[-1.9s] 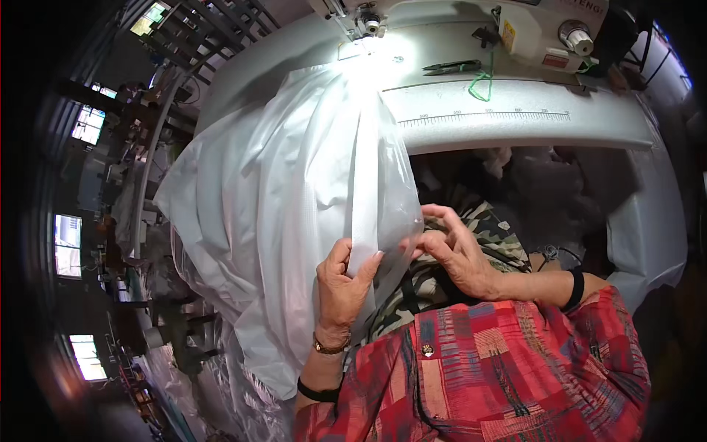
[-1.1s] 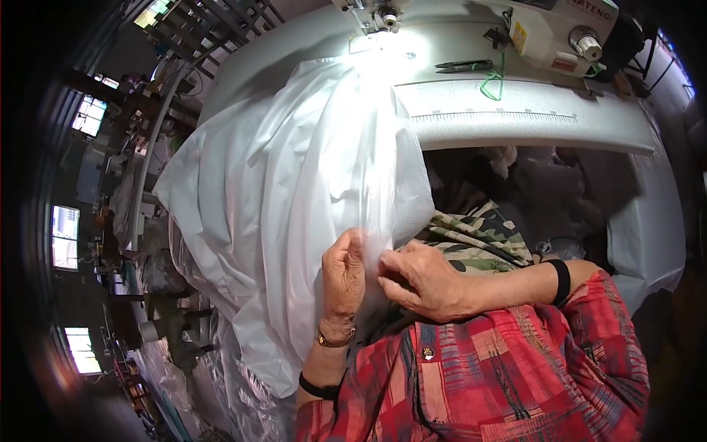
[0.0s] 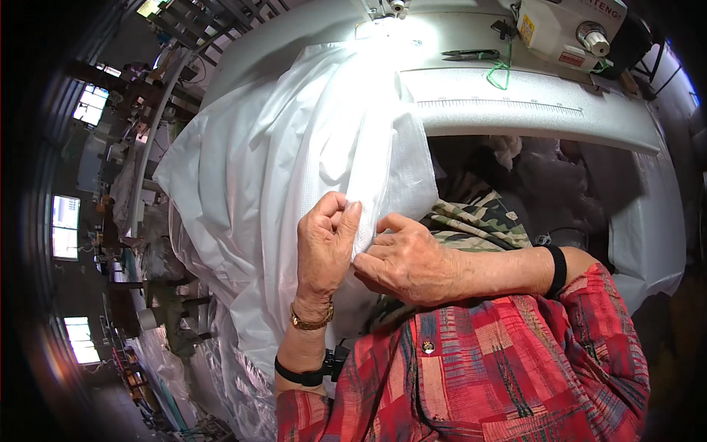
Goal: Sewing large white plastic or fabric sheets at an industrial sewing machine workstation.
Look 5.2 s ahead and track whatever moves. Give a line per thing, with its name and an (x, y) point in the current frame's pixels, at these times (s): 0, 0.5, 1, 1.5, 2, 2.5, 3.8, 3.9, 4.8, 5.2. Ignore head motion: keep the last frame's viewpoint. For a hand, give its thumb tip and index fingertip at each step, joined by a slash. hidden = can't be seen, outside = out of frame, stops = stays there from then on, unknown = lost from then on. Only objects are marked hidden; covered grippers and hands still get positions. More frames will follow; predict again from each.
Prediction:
large white plastic sheet: (289, 188) (298, 168) (297, 181) (294, 178) (282, 149) (283, 165) (267, 177) (265, 176) (276, 171) (280, 152)
left hand: (357, 205)/(353, 219) (335, 206)/(330, 207) (377, 219)/(372, 223) (390, 220)/(385, 226) (330, 202)/(327, 205) (378, 234)/(377, 231) (352, 212)/(351, 207) (345, 213)/(344, 200) (375, 213)/(380, 200) (388, 207)/(391, 201)
right hand: (370, 275)/(372, 267) (311, 265)/(306, 256) (417, 214)/(418, 197) (397, 262)/(406, 251) (355, 170)/(354, 161) (351, 210)/(343, 206) (383, 144)/(385, 117) (380, 136)/(384, 107) (379, 93)/(390, 69) (387, 90)/(400, 67)

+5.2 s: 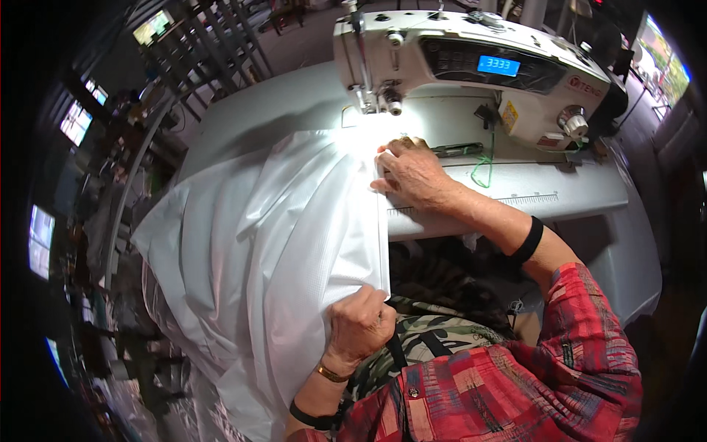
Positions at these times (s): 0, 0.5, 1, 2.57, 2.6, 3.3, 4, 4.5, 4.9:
large white plastic sheet: (271, 249) (274, 216) (268, 207) (267, 210) (267, 211) (292, 236) (290, 253) (290, 266) (285, 271)
left hand: (378, 304)/(381, 299) (380, 232)/(373, 239) (378, 164)/(372, 168) (246, 247)/(232, 231) (246, 247)/(232, 231) (273, 277)/(251, 260) (301, 324)/(301, 316) (317, 303)/(317, 304) (312, 299)/(312, 303)
right hand: (374, 185)/(386, 160) (372, 182)/(381, 160) (387, 164)/(380, 156) (375, 229)/(388, 209) (378, 226)/(389, 208) (459, 278)/(466, 267) (365, 307)/(368, 293) (378, 315)/(369, 304) (380, 352)/(380, 339)

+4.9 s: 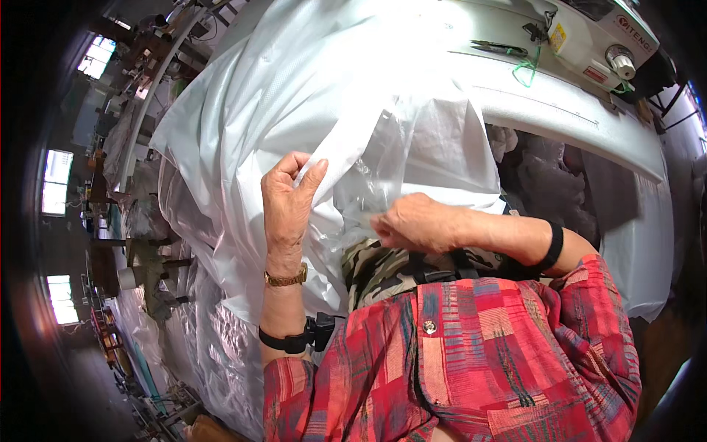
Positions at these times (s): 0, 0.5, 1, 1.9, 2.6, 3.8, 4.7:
large white plastic sheet: (300, 133) (299, 130) (301, 119) (307, 136) (320, 116) (321, 106) (315, 96)
left hand: (324, 161)/(323, 168) (346, 175)/(342, 181) (358, 181)/(354, 184) (359, 182)/(352, 188) (353, 181)/(368, 199) (400, 189)/(402, 187) (356, 183)/(360, 181)
right hand: (387, 244)/(389, 230) (406, 246)/(399, 228) (413, 234)/(404, 218) (415, 200)/(438, 199) (375, 233)/(378, 214) (477, 176)/(482, 170) (407, 203)/(401, 174)

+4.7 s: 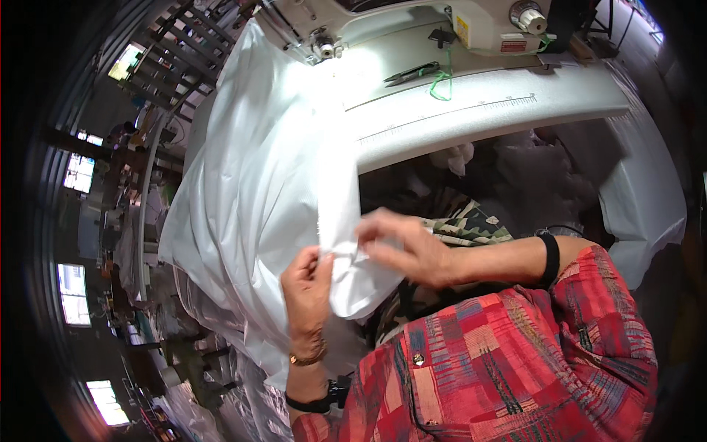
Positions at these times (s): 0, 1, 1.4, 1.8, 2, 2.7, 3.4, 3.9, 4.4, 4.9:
large white plastic sheet: (267, 197) (258, 209) (249, 218) (246, 216) (247, 211) (268, 159) (253, 173) (238, 173) (243, 180) (262, 205)
left hand: (328, 255)/(332, 252) (346, 259)/(345, 252) (344, 266)/(334, 248) (339, 248)/(329, 242) (333, 255)/(330, 253) (359, 254)/(357, 239) (359, 190)/(354, 199) (348, 133)/(346, 140) (342, 122)/(334, 115) (349, 278)/(342, 272)
right hand: (372, 259)/(361, 236) (351, 203)/(347, 192) (346, 183)/(340, 177) (349, 184)/(337, 179) (348, 182)/(347, 171) (327, 148)/(329, 125) (336, 136)/(350, 107) (350, 122)/(349, 104) (354, 115)/(348, 104) (397, 191)/(399, 186)

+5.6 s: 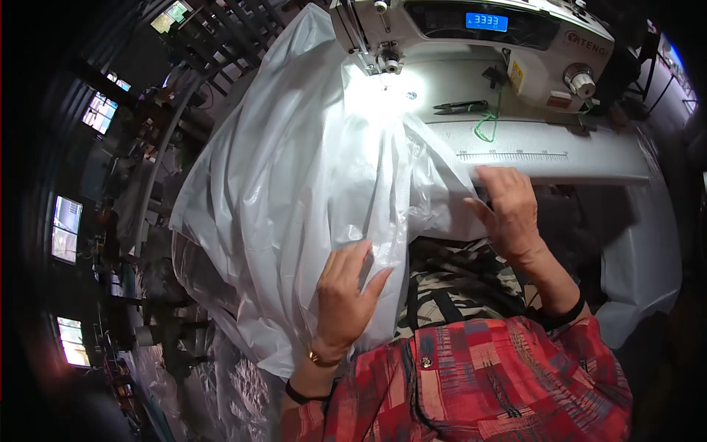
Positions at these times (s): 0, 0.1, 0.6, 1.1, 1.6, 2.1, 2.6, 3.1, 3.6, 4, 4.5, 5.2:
large white plastic sheet: (300, 199) (301, 199) (306, 197) (304, 193) (301, 191) (298, 189) (302, 183) (304, 183) (305, 190) (302, 186) (301, 185) (286, 171)
left hand: (380, 272)/(365, 246) (400, 254)/(382, 222) (381, 223)/(371, 202) (384, 179)/(377, 182) (392, 160)/(389, 166) (390, 162)/(390, 163) (388, 162)/(392, 168) (383, 157)/(387, 172) (402, 179)/(401, 188) (397, 182)/(395, 196) (383, 199)/(378, 204) (370, 218)/(365, 219)
right hand: (477, 203)/(482, 180) (443, 207)/(439, 180) (423, 175)/(439, 167) (414, 165)/(423, 148) (405, 150)/(417, 148) (405, 172)/(406, 165) (405, 186)/(402, 175) (419, 206)/(406, 186) (472, 206)/(481, 196) (417, 254)/(435, 245) (397, 280)/(409, 261) (315, 301)/(307, 295)

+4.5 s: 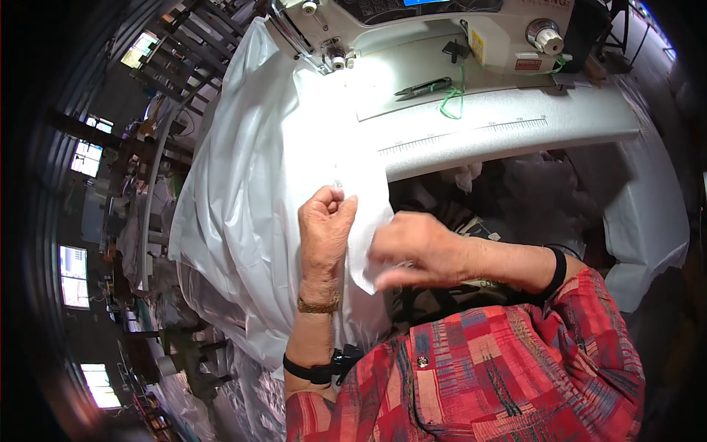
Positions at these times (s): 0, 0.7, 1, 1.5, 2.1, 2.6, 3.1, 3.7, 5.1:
large white plastic sheet: (271, 199) (261, 186) (259, 199) (256, 218) (258, 226) (265, 205) (265, 173) (258, 169) (258, 197)
left hand: (355, 197)/(351, 204) (350, 218)/(345, 219) (344, 215)/(341, 215) (348, 218)/(350, 222) (347, 222)/(332, 204) (352, 221)/(350, 204) (353, 204)/(356, 203) (349, 121)/(343, 129) (356, 186)/(355, 175)
right hand: (380, 278)/(389, 257) (312, 307)/(304, 302) (366, 228)/(360, 222) (358, 207)/(354, 204) (354, 207)/(353, 193) (347, 173)/(344, 151) (346, 142)/(357, 117) (367, 122)/(364, 114) (358, 139)/(371, 132)

